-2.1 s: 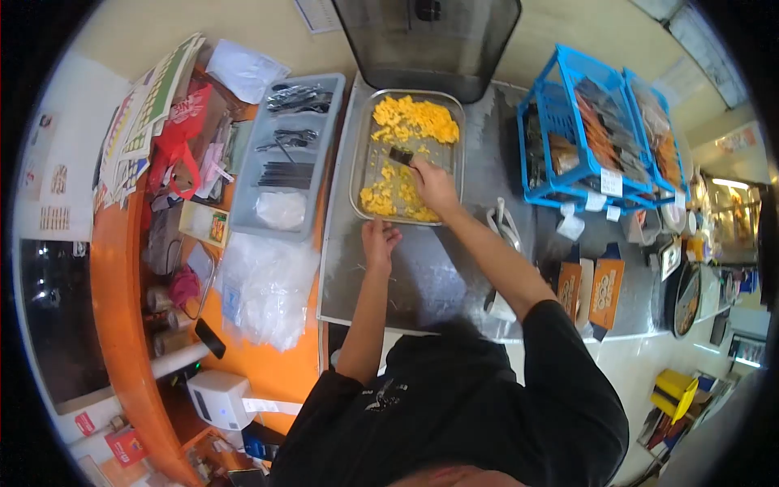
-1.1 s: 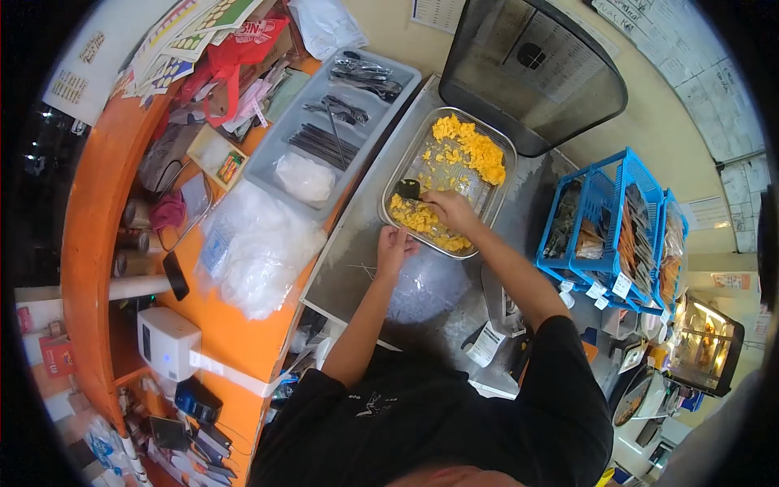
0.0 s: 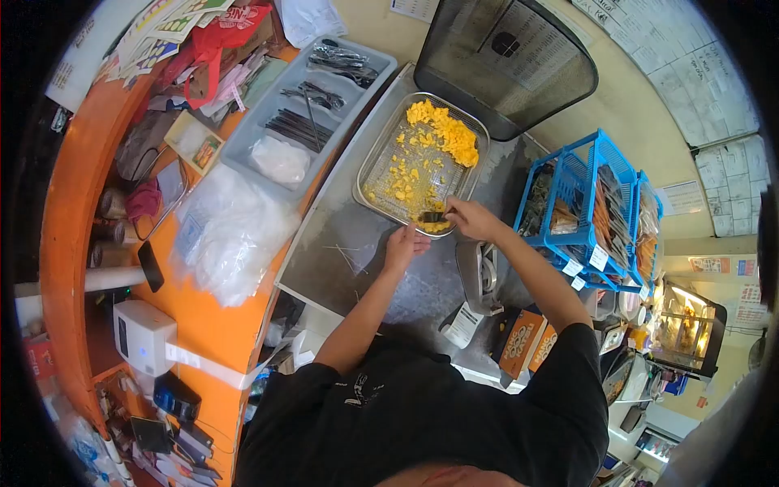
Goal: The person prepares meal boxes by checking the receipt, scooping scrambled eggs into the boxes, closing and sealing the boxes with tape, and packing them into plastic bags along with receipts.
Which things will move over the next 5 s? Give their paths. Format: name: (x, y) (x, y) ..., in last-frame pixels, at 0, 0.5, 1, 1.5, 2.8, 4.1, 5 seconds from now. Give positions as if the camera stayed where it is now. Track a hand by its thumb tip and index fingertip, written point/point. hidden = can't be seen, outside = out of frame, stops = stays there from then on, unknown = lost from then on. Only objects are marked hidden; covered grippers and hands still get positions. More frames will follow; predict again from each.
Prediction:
black scoop: (435, 217) (430, 211) (426, 206) (431, 186) (561, 326) (533, 298) (405, 180)
left hand: (412, 223)/(421, 232) (414, 221)/(420, 234) (418, 216)/(419, 235) (404, 218)/(415, 235) (416, 281)/(409, 278) (370, 286)/(371, 279) (525, 13)/outside
right hand: (450, 217)/(449, 212) (433, 206)/(434, 203) (433, 189)/(432, 187) (454, 177)/(451, 179) (581, 350)/(583, 346) (599, 342)/(599, 333) (472, 355)/(470, 350)

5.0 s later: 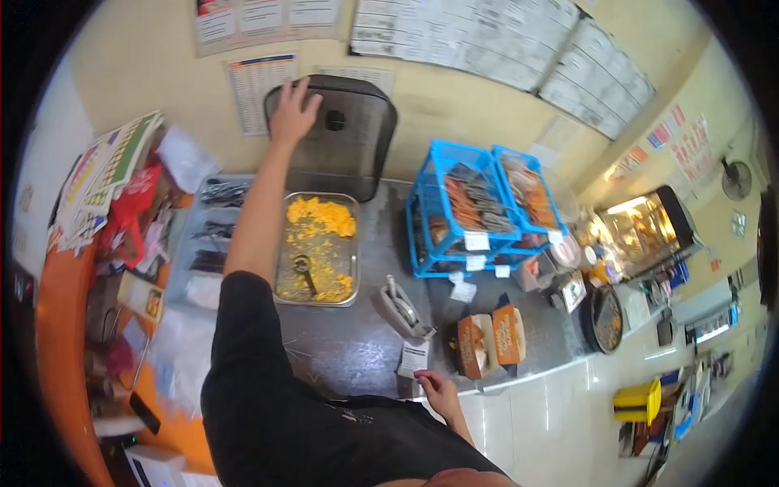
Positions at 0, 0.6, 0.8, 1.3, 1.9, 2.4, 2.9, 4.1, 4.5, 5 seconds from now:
black mesh food cover: (333, 134) (306, 230) (310, 253) (312, 260) stops
orange meal box: (476, 346) (476, 346) (476, 346) (482, 345) (496, 361) (502, 364) stops
left hand: (315, 97)/(302, 77) (256, 266)/(250, 260) (263, 307)/(254, 298) (431, 322)/(427, 305) (473, 375)/(474, 343) (479, 384)/(486, 373) (488, 377)/(486, 380) (492, 366)/(495, 359) (497, 365)/(502, 357) (501, 370)/(502, 364)
right hand: (422, 378)/(419, 375) (438, 383)/(433, 381) (439, 390)/(435, 387) (486, 386)/(496, 376) (509, 391)/(514, 381) (510, 392)/(508, 376) (519, 382)/(517, 382) (513, 371)/(517, 358) (506, 374)/(514, 356) (517, 372)/(518, 369)

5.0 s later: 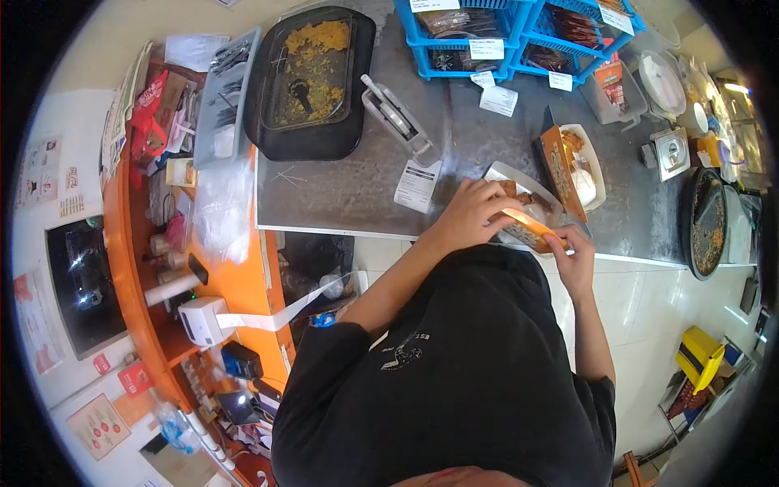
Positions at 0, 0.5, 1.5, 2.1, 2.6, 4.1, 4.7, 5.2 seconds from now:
left hand: (513, 224)/(517, 215) (513, 266)/(509, 260) (496, 206)/(478, 171) (495, 207)/(492, 189) (489, 195)/(481, 175) (499, 179)/(500, 165) (324, 326)/(328, 321) (243, 332)/(241, 333)
right hand: (548, 238)/(552, 233) (527, 277)/(532, 278) (561, 251)/(580, 238) (557, 246)/(565, 230) (554, 233)/(565, 206) (546, 196)/(544, 184) (384, 263)/(369, 271) (300, 318)/(301, 317)

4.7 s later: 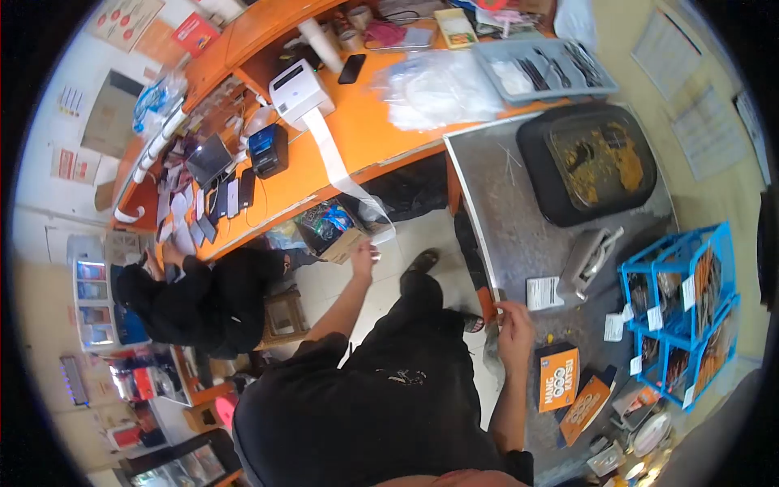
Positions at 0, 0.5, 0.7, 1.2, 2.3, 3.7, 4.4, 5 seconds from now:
orange meal box: (557, 379) (557, 379) (557, 379) (557, 379) (557, 379) (558, 376) (554, 374) (550, 417)
white sticker label: hidden (322, 134) (322, 134) (310, 129) (387, 170) (575, 380) (573, 387) (563, 429)
left hand: (366, 240)/(371, 240) (311, 145)/(305, 142) (316, 136)/(317, 131) (312, 136)/(313, 130) (320, 147)/(321, 142) (575, 376)/(581, 373) (573, 378)/(575, 373) (604, 384)/(609, 380)
right hand: (511, 314)/(500, 305) (399, 234)/(398, 232) (325, 164)/(324, 159) (302, 131)/(301, 123) (383, 171)/(386, 171) (579, 385)/(579, 383) (562, 390)/(576, 391) (533, 426)/(557, 444)

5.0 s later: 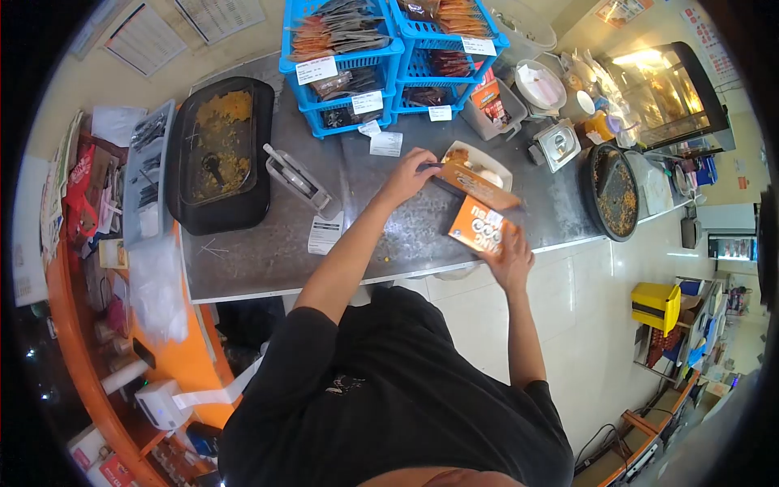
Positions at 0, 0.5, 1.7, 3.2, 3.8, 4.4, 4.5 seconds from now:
orange meal box: (480, 226) (502, 215) stops
orange meal box: (476, 174) (472, 163) (447, 177) (392, 208) (403, 229) (408, 246) (410, 246)
white sticker label: (492, 219) (504, 200) stops
left hand: (438, 171)/(434, 165) (430, 175)/(427, 170) (398, 170)/(389, 159) (386, 231)/(368, 210) (380, 240)/(372, 236) (386, 233)/(387, 217) (390, 237)/(392, 224)
right hand: (480, 255)/(511, 224) (381, 261)/(372, 246) (482, 353)/(481, 352) (431, 234)/(431, 220) (439, 248)/(455, 246) (423, 242)/(432, 222) (423, 239)/(434, 228)

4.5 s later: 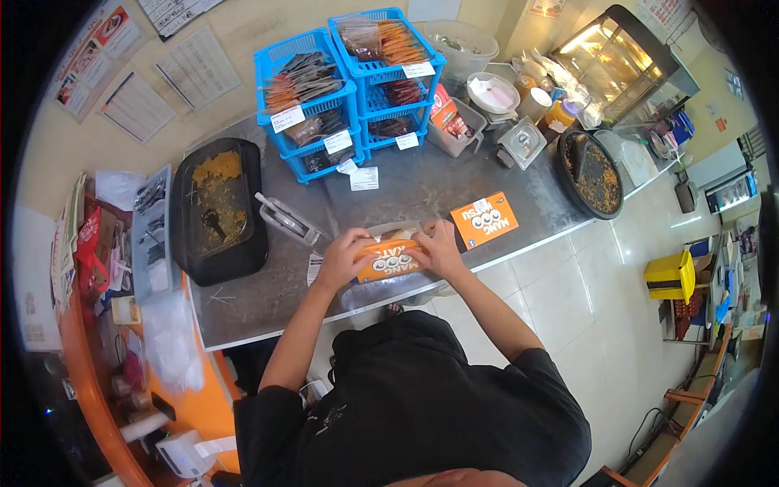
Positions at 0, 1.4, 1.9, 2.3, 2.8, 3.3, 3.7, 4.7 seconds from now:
orange meal box: (391, 254) (384, 250) (386, 251) (383, 252) (367, 253) (375, 250) stops
white sticker label: hidden hidden hidden hidden hidden (217, 442) (221, 439) (305, 323)
left hand: (375, 255)/(375, 243) (351, 260)/(341, 247) (358, 237)/(357, 235) (362, 238)/(361, 235) (296, 364)/(299, 357) (225, 449)/(224, 455) (223, 451)/(220, 450) (229, 349)/(228, 339)
right hand: (408, 253)/(415, 241) (412, 230)/(410, 219) (399, 225)/(398, 223) (381, 238)/(383, 219) (370, 275)/(356, 234) (234, 417)/(227, 419) (216, 457)/(211, 458) (302, 341)/(300, 335)

